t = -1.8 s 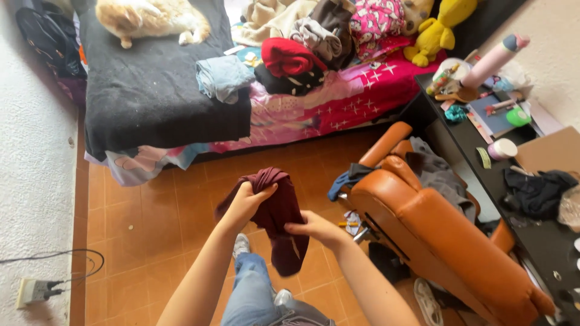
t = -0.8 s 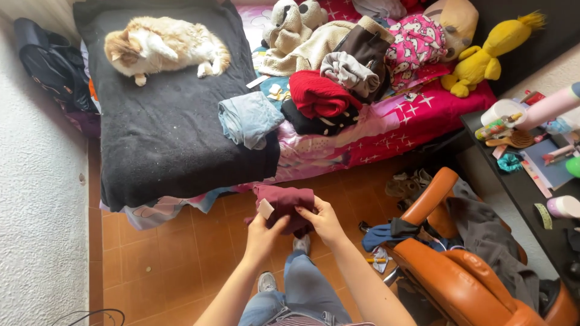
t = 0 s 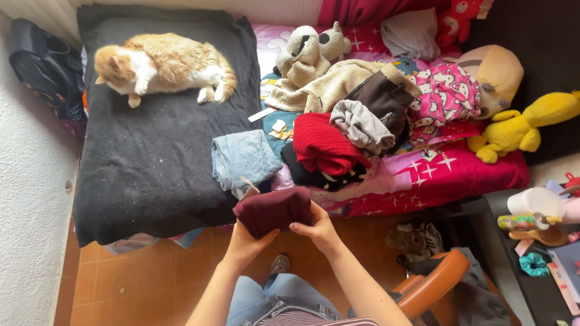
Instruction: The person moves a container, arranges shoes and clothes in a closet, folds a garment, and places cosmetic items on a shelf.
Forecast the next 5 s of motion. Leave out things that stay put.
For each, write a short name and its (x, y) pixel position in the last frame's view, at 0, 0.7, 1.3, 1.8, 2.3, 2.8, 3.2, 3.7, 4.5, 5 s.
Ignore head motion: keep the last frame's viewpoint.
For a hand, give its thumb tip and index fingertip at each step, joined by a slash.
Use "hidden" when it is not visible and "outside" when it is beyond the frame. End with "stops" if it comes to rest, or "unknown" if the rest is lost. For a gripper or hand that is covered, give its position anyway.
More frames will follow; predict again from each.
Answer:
maroon garment: (274, 211) (256, 177) (242, 160) (255, 161) (252, 158) (250, 157) (249, 143) (249, 143) hidden hidden
left hand: (277, 231)/(263, 205) (224, 127)/(220, 130) (220, 139)/(215, 131) (243, 135)/(233, 131) (242, 135)/(218, 130) (230, 155)/(221, 147) (173, 205)/(172, 201) (162, 295)/(156, 290) outside outside
right hand: (291, 225)/(294, 203) (257, 171)/(259, 152) (245, 130)/(250, 119) (249, 137)/(262, 118) (252, 138)/(263, 119) (255, 156)/(248, 130) (208, 164)/(188, 149) (194, 210)/(175, 211) outside outside

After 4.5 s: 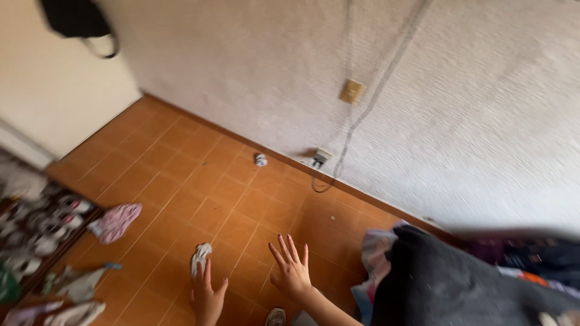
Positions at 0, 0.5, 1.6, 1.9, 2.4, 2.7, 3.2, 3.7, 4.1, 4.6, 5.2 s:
pink shorts: (118, 222) (118, 222) (118, 222) (118, 222) (118, 222) (118, 222) (118, 222) (116, 223) (109, 220) (52, 224) outside
left hand: (226, 280)/(209, 258) (190, 272)/(164, 266) (103, 262)/(56, 270) (54, 265)/(7, 271) (41, 239)/(6, 242) (55, 222)/(27, 228) (86, 239)/(69, 238) (105, 250)/(92, 251) (106, 247)/(99, 251) (48, 233)/(48, 231) outside
right hand: (273, 277)/(270, 244) (241, 239)/(228, 216) (136, 222)/(111, 210) (94, 227)/(67, 215) (81, 196)/(54, 189) (93, 182)/(72, 181) (116, 209)/(106, 208) (121, 227)/(119, 222) (120, 223)/(117, 222) (61, 213)/(68, 215) outside

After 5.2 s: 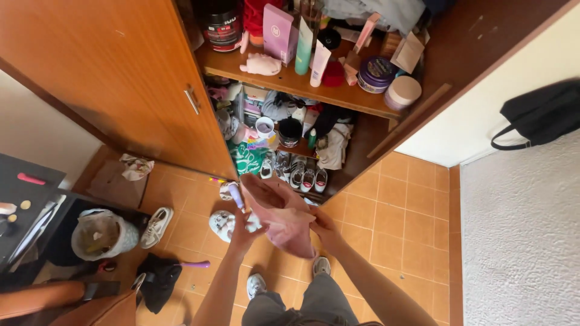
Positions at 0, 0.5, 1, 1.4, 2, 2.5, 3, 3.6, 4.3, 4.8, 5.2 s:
pink shorts: (279, 216) (292, 250) (268, 250) (269, 238) (263, 222) (258, 211) (257, 201) (254, 213) (253, 201) (257, 217) (244, 233)
left hand: (271, 230)/(245, 203) (273, 231)/(272, 230) (257, 254)/(255, 231) (213, 231)/(208, 226) (206, 190)/(199, 177) (199, 185)/(196, 185) (189, 179)/(189, 185) (196, 179)/(201, 170) (179, 170)/(183, 175) (215, 169)/(214, 169) (262, 202)/(250, 173)
right hand: (307, 222)/(305, 212) (306, 229)/(315, 224) (303, 240)/(301, 223) (330, 221)/(337, 209) (323, 208)/(332, 203) (311, 203)/(318, 197) (322, 195)/(332, 187) (319, 193)/(321, 185) (320, 197)/(332, 182) (284, 190)/(293, 178) (265, 189)/(263, 183)

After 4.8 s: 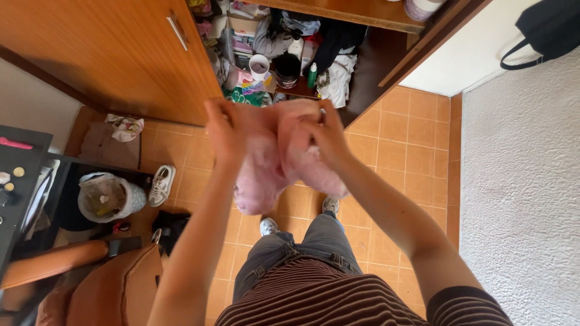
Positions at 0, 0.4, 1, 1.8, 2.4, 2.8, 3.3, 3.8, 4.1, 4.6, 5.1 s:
pink shorts: (279, 152) (268, 169) (275, 151) (296, 161) (278, 165) (282, 164) (276, 160) (271, 161) (276, 139) (279, 104) (306, 59)
left hand: (227, 104)/(225, 104) (283, 135)/(267, 103) (255, 132)/(239, 108) (277, 167)/(277, 154) (265, 161)/(255, 153) (253, 159)/(251, 160) (262, 175)/(246, 145) (263, 172)/(248, 147) (256, 136)/(232, 129) (275, 110)/(251, 98) (300, 84)/(295, 66)
right hand: (305, 120)/(312, 107) (285, 120)/(280, 115) (280, 154)/(289, 133) (316, 132)/(318, 121) (302, 178)/(311, 130) (308, 166)/(311, 150) (305, 157)/(327, 126) (286, 167)/(294, 154) (295, 143)/(298, 135) (297, 121)/(300, 111) (312, 77)/(321, 62)

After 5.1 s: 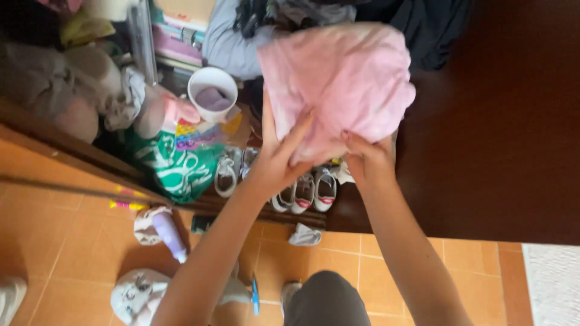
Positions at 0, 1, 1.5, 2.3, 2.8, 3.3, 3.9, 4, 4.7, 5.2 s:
pink shorts: (335, 89) outside hidden hidden hidden hidden hidden hidden hidden hidden
left hand: (312, 152)/(310, 108) (322, 27)/outside (364, 154)/(395, 85) unknown
right hand: (341, 135)/(363, 99) (354, 40)/outside (375, 176)/(386, 101) unknown

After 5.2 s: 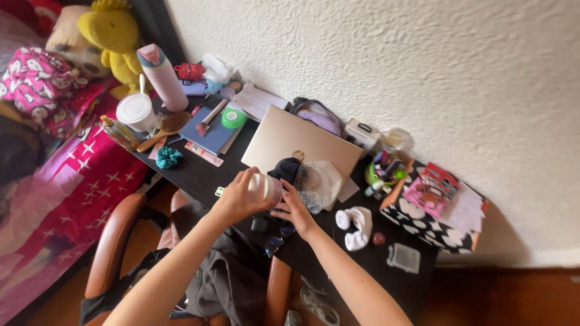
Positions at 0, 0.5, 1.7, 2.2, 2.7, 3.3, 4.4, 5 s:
lilac jar with white lid: (265, 188) outside hidden hidden hidden hidden hidden hidden
left hand: (274, 204)/(259, 173) outside unknown
right hand: (285, 192)/(282, 180) outside/(349, 313) unknown

